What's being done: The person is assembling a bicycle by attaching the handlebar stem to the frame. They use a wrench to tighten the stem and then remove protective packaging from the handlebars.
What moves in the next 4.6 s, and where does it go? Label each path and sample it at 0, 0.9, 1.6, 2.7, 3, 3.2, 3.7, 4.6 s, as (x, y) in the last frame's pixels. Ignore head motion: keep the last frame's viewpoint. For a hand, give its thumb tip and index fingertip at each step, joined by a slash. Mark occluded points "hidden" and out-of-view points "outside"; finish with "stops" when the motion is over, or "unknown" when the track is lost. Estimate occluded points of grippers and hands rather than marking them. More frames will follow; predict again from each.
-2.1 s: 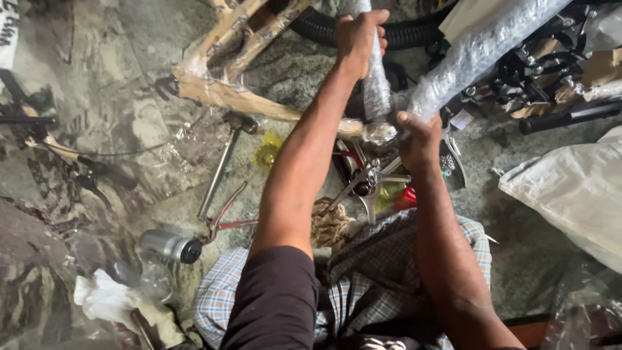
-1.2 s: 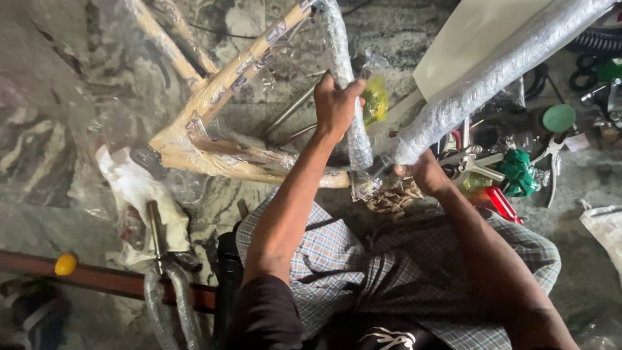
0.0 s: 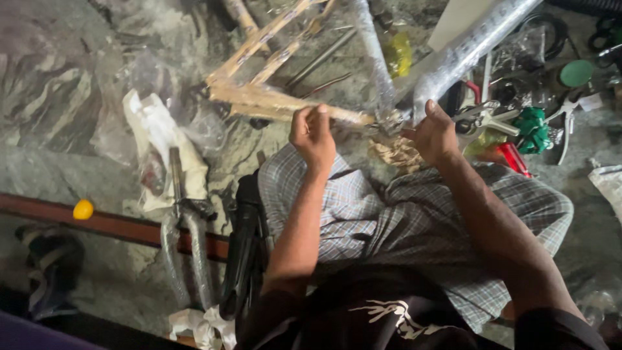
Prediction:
wrapped bicycle frame: (379, 78) (349, 67) (355, 63) (373, 79) (377, 78) (376, 72) (374, 70) (372, 45)
piece of clear plastic wrap: (389, 122) hidden hidden (381, 117) (395, 110) (386, 113) (385, 104) (363, 76)
left hand: (322, 112)/(319, 111) (328, 98)/(341, 98) (334, 93)/(344, 99) (352, 118)/(348, 123) (389, 115)/(393, 99) (365, 95)/(366, 94) (362, 87)/(348, 80) (364, 64)/(344, 50)
right hand: (434, 102)/(422, 97) (279, 119)/(288, 94) (250, 122)/(245, 110) (396, 127)/(396, 124) (400, 108)/(400, 107) (423, 110)/(423, 110) (415, 113)/(408, 116) (395, 113)/(390, 97)

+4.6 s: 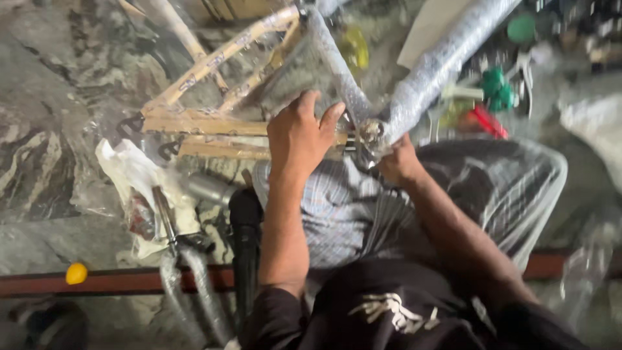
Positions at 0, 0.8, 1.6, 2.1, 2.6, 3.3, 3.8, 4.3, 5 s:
wrapped bicycle frame: (342, 78) (343, 97) (355, 102) (346, 110) (325, 75) (337, 96) (312, 95) (296, 76) (296, 76)
piece of clear plastic wrap: (370, 134) (370, 134) (370, 134) (370, 134) (370, 134) (370, 134) (455, 180) (373, 117) (455, 142)
left hand: (341, 103)/(317, 92) (205, 83)/(183, 81) (208, 139)/(197, 128) (211, 160)/(202, 156) (197, 127)/(194, 127) (282, 135)/(267, 121) (401, 100)/(393, 91) (344, 100)/(340, 106) (340, 85)/(332, 75)
right hand: (379, 134)/(369, 119) (388, 130)/(371, 122) (430, 131)/(402, 127) (435, 116)/(409, 109) (396, 72)/(373, 67) (384, 152)/(383, 131) (472, 149)/(467, 147) (448, 122)/(447, 106) (479, 126)/(472, 117)

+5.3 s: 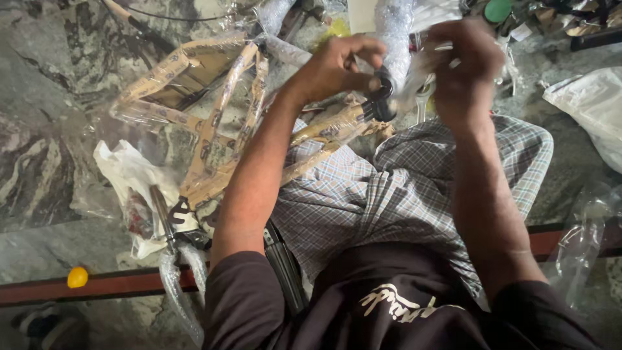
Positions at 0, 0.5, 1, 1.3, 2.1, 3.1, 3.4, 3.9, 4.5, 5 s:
wrapped bicycle frame: (290, 53) (306, 59) (312, 57) (303, 70) (304, 61) (309, 59) (308, 58) (307, 59) stops
piece of clear plastic wrap: (420, 68) (455, 61) (481, 85) hidden hidden hidden hidden hidden hidden hidden
left hand: (380, 86)/(383, 57) (400, 105)/(378, 86) (395, 93)/(400, 75) (396, 110)/(384, 83) (389, 102)/(398, 84) (388, 104)/(398, 89) (389, 107)/(394, 84) (385, 107)/(397, 86) (399, 111)/(386, 87) (382, 108)/(401, 85)
right hand: (437, 50)/(429, 46) (438, 83)/(440, 86) (472, 107)/(476, 109) (556, 92)/(531, 88) (409, 108)/(384, 106) (415, 116)/(398, 105) (410, 115)/(396, 102) (405, 109)/(383, 114) (408, 114)/(384, 118) (403, 119)/(383, 115)

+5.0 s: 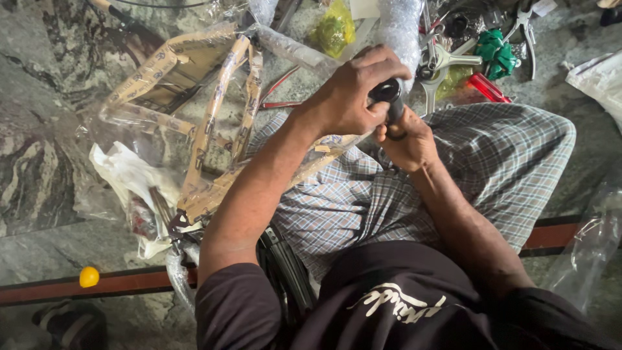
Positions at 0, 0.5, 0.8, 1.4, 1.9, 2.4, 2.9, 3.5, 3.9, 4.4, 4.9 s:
left hand: (384, 103)/(404, 79) (401, 108)/(393, 81) (408, 115)/(388, 86) (395, 112)/(387, 83) (384, 106)/(393, 74) (399, 119)/(386, 83) (383, 108)/(400, 83) (388, 111)/(398, 88) (397, 112)/(388, 90) (389, 99)/(393, 75) (397, 88)/(388, 73)
right hand: (406, 112)/(386, 108) (382, 129)/(378, 111) (381, 126)/(383, 115) (386, 129)/(382, 115) (378, 131)/(374, 101) (376, 129)/(377, 119) (368, 113)/(373, 103) (374, 122)/(378, 108) (386, 137)/(379, 116) (378, 130)/(376, 102) (378, 132)/(378, 120)

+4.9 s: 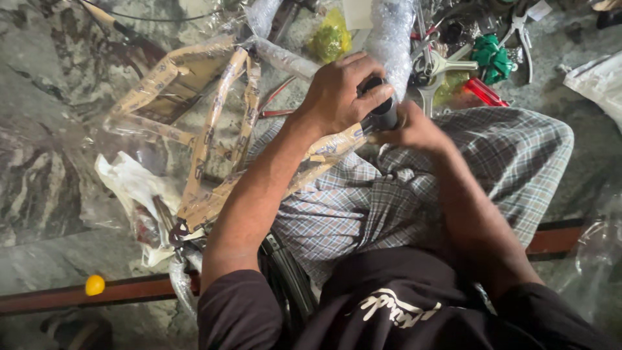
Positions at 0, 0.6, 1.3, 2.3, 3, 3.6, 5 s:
right hand: (374, 136)/(374, 125) (378, 138)/(372, 120) (365, 125)/(371, 111) (403, 106)/(381, 132) (407, 105)/(378, 125) (396, 131)/(380, 118) (368, 126)/(374, 114)

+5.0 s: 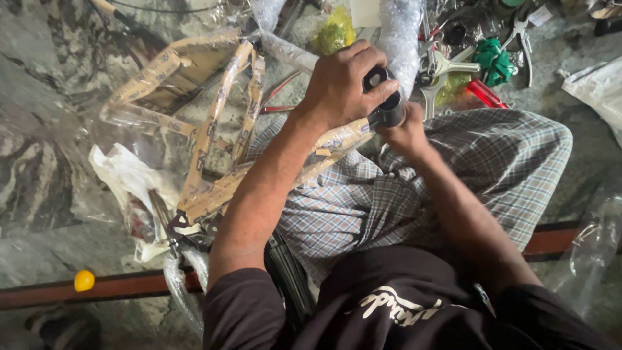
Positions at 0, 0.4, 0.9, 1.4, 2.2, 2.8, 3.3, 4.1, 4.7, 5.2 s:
right hand: (371, 124)/(377, 113) (375, 133)/(372, 117) (379, 135)/(374, 119) (374, 134)/(372, 119) (385, 139)/(377, 122) (380, 141)/(374, 123) (378, 136)/(372, 120) (390, 138)/(383, 123) (374, 137)/(375, 124) (371, 134)/(376, 118)

